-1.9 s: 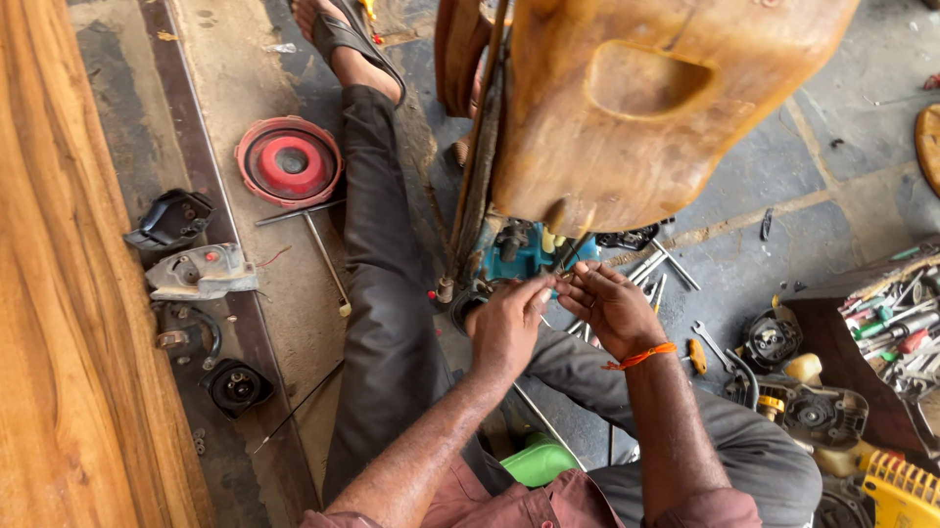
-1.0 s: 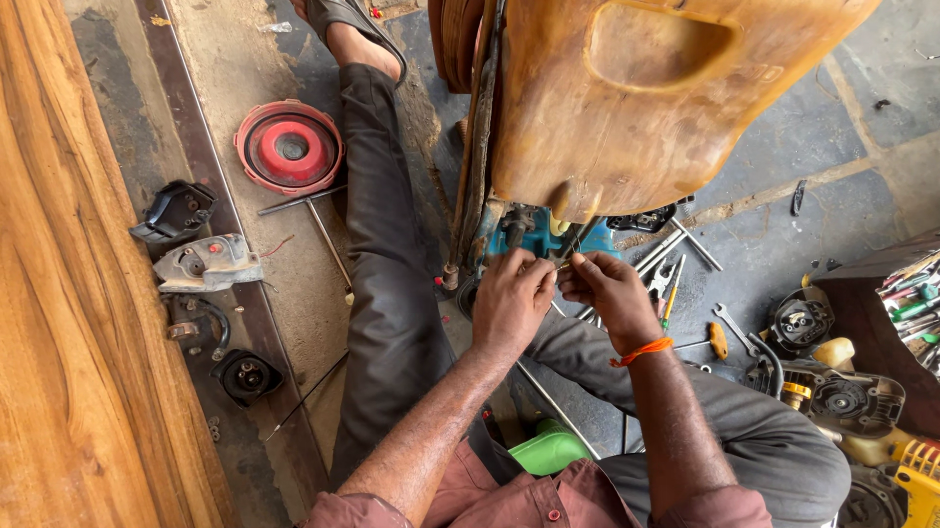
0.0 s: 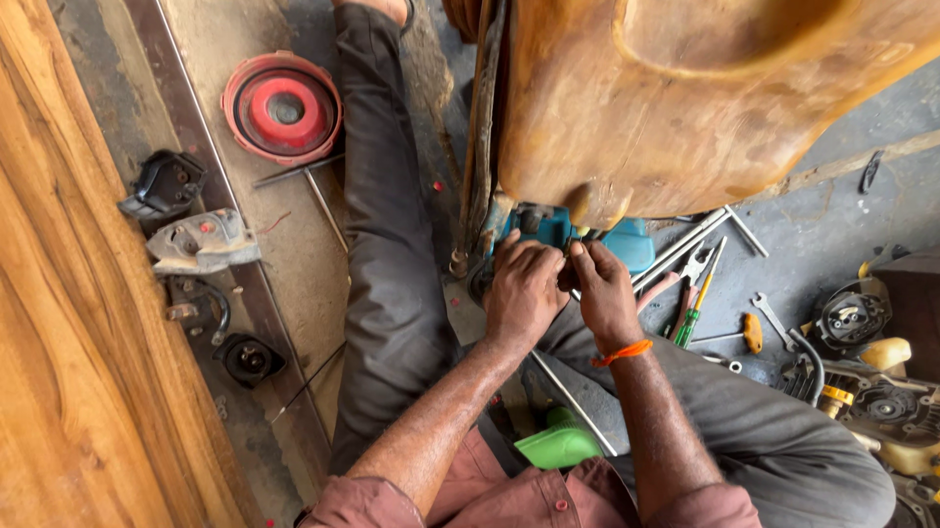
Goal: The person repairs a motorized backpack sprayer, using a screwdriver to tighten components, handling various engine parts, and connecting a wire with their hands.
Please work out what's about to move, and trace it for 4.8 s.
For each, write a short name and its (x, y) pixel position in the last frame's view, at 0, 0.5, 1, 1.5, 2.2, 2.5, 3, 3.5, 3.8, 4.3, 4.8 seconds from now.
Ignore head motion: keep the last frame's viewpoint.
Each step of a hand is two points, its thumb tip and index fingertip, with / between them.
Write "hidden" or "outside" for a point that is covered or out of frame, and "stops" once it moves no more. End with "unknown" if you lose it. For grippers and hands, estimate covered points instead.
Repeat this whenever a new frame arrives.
thin black cable with bare wire end: (311, 378) (311, 378) (311, 378) (311, 378) (311, 378) (311, 378) (311, 378) (311, 378) (311, 378) (311, 378) (326, 360)
left hand: (557, 264)/(555, 264) (589, 249)/(565, 229) (566, 240)/(561, 237) (574, 255)/(565, 223) (564, 243)/(552, 245) (576, 263)/(554, 235) (542, 287)/(517, 262) (373, 329)/(375, 322) (386, 336)/(365, 337) (259, 333)/(268, 342) (292, 392)/(287, 387)
right hand: (575, 244)/(566, 265) (632, 239)/(628, 231) (598, 227)/(588, 208) (624, 249)/(607, 235) (598, 237)/(603, 225) (604, 238)/(602, 219) (607, 349)/(630, 322) (568, 297)/(564, 245) (606, 289)/(604, 268) (599, 330)/(619, 291) (602, 331)/(629, 292)

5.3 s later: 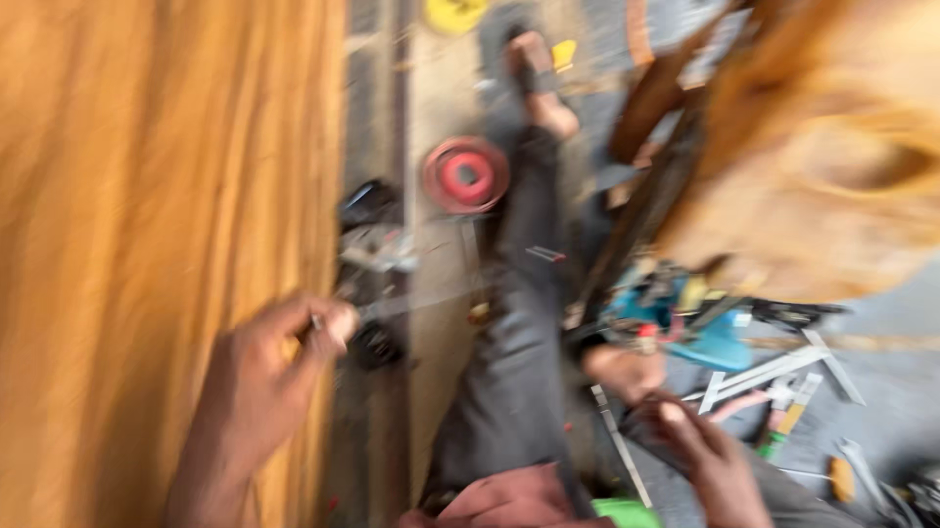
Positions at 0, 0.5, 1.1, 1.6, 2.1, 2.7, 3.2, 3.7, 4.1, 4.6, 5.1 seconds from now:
thin black cable with bare wire end: (426, 296) (746, 468) (777, 466) (630, 363) hidden hidden hidden (374, 427) stops
grey throttle cable with metal tip: hidden hidden hidden hidden hidden hidden hidden hidden hidden (641, 400) (620, 392)
left hand: (343, 330)/(342, 329) (619, 491)/(614, 485) (831, 385)/(849, 375) (611, 309)/(621, 319) (351, 306)/(355, 300) (378, 386)/(368, 386) (385, 330)/(385, 339) (503, 353)/(474, 339) (533, 358)/(506, 328) (617, 321)/(640, 333) (586, 295)/(602, 298)
right hand: (681, 407)/(659, 393) outside/(884, 420) (807, 434)/(768, 428) (670, 427)/(666, 401) unknown

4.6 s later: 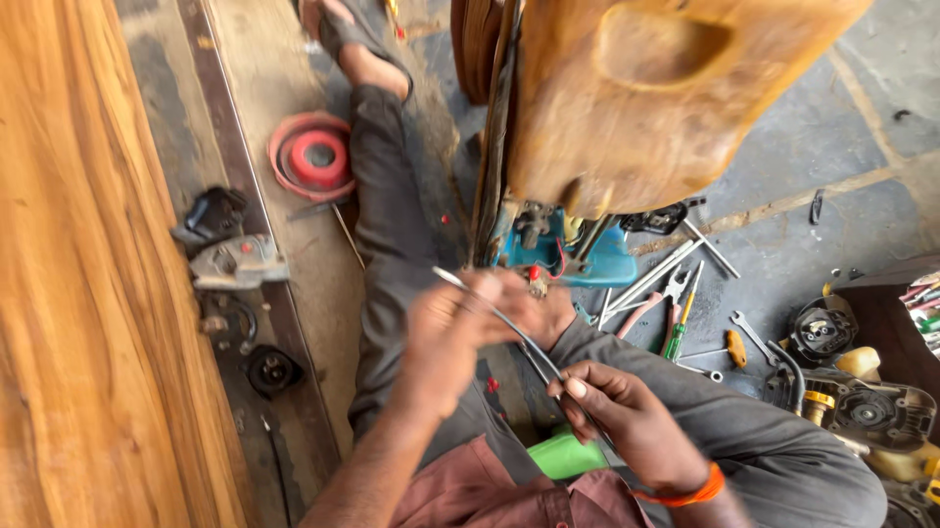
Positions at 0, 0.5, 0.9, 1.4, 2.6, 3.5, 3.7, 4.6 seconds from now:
grey throttle cable with metal tip: (532, 348) (507, 348) (544, 374) (534, 368) (548, 375) (538, 337) (536, 334) hidden
left hand: (483, 279)/(512, 282) (442, 262)/(464, 258) (442, 284)/(471, 278) (453, 292)/(472, 294) (510, 320)/(510, 330) (509, 302)/(518, 305) (506, 289)/(518, 301) (500, 261)/(514, 277)
right hand: (574, 388)/(557, 401) (580, 378)/(550, 395) (556, 381)/(533, 396) (557, 383)/(536, 405) (529, 348)/(521, 342) (525, 318)/(517, 320) (521, 317)/(516, 323) (515, 280)/(514, 278)

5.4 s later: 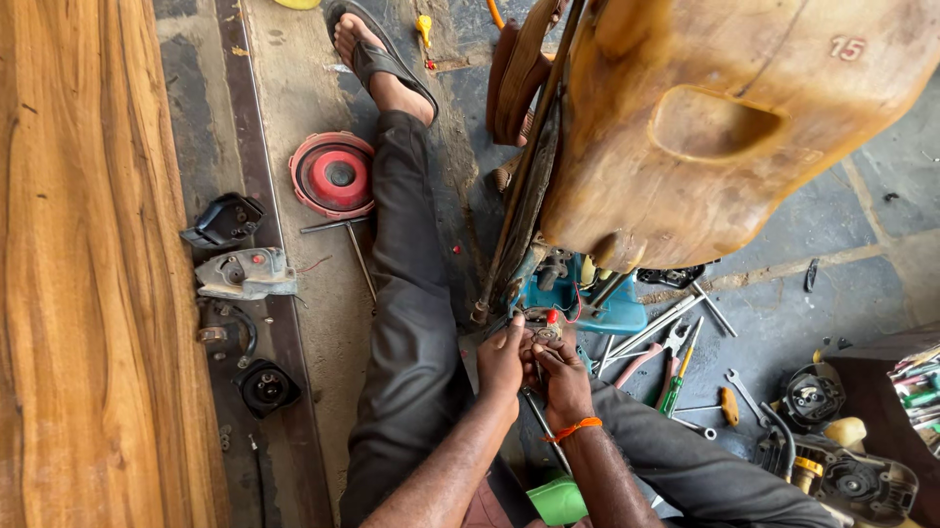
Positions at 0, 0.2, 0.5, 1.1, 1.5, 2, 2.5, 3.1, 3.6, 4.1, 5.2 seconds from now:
backpack sprayer with yellow tank: (690, 139) (690, 139) (690, 139) (690, 139) (690, 139) (690, 139) (690, 139) (690, 139) (690, 139) (690, 139) (717, 151)
grey throttle cable with metal tip: (546, 359) (546, 360) (546, 360) (553, 361) (558, 361) (564, 361) (567, 365) (637, 439) (638, 335) (663, 362) hidden
left hand: (519, 317)/(532, 335) (517, 320)/(535, 332) (517, 315)/(538, 330) (516, 307)/(536, 320) (515, 305)/(535, 317) (519, 300)/(533, 318) (522, 304)/(539, 314) (520, 309)/(540, 320) (517, 328)/(541, 336) (517, 331)/(543, 337) (655, 152)/(552, 117)
right hand: (539, 347)/(537, 345) (539, 349)/(537, 345) (539, 350)/(532, 348) (540, 333)/(535, 336) (541, 337)/(533, 327) (540, 335)/(536, 332) (541, 340)/(535, 339) (570, 345)/(575, 332) (603, 341)/(605, 336) (577, 339)/(577, 334) (583, 434)/(622, 424)

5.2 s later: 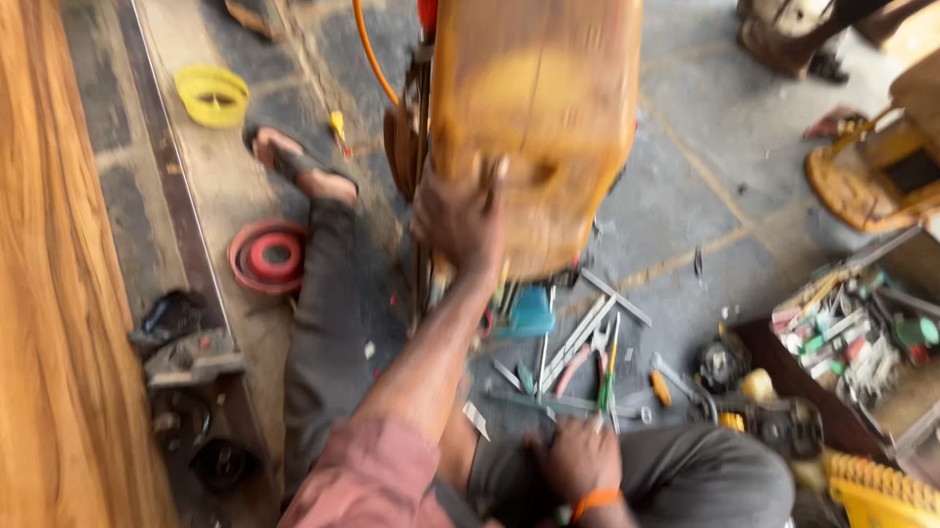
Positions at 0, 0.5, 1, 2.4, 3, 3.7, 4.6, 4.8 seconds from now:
backpack sprayer with yellow tank: (529, 154) (468, 174) (460, 198) (460, 198) (446, 212) (457, 186) stops
grey throttle cable with metal tip: hidden (467, 373) (484, 389) (474, 364) (469, 357) (492, 354) (437, 343) (437, 350)
left hand: (502, 167)/(423, 158) (393, 224)/(352, 202) (459, 366)/(466, 385) (403, 340)/(408, 336) (427, 310)/(428, 315) (366, 267)/(363, 262) (442, 329)/(450, 331) (436, 327)/(444, 331)
right hand: (527, 429)/(562, 413) (494, 427)/(518, 427) (514, 416)/(515, 415) (506, 381)/(513, 381) (458, 344)/(457, 344) (480, 362)/(485, 359) (440, 350)/(447, 344) (441, 350)/(446, 340)

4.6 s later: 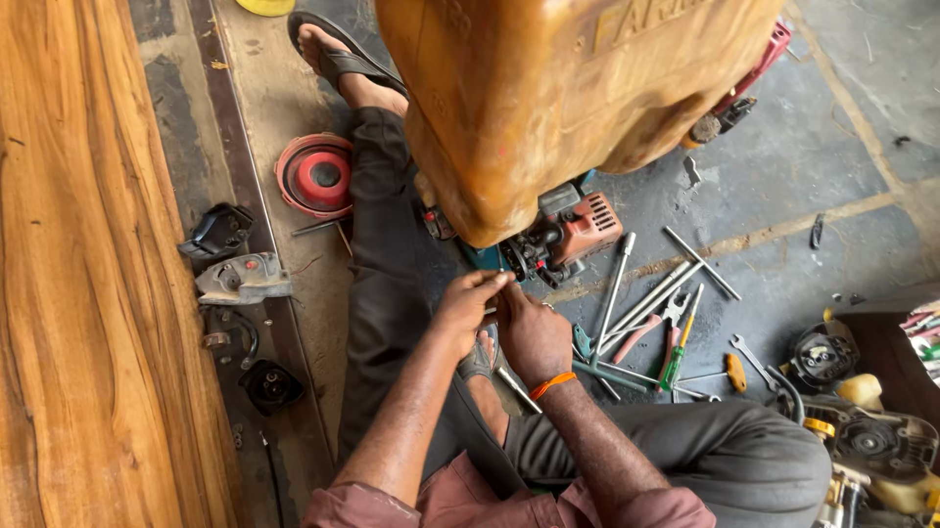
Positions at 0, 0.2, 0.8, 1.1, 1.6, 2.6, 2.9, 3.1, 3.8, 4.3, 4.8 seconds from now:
grey throttle cable with metal tip: (496, 290) (495, 298) (499, 310) hidden hidden hidden hidden hidden hidden hidden hidden
left hand: (503, 275)/(511, 277) (496, 272)/(504, 276) (512, 252)/(520, 252) (528, 233)/(525, 224) (508, 243)/(510, 248) (515, 210)/(494, 203) (512, 212)/(492, 206) (512, 210)/(491, 205) (513, 211)/(491, 207) (511, 213)/(488, 210) (507, 216)/(483, 212)
right hand: (499, 301)/(508, 294) (501, 301)/(507, 290) (548, 319)/(554, 307) (682, 391)/(686, 380) (642, 386)/(651, 382) stops

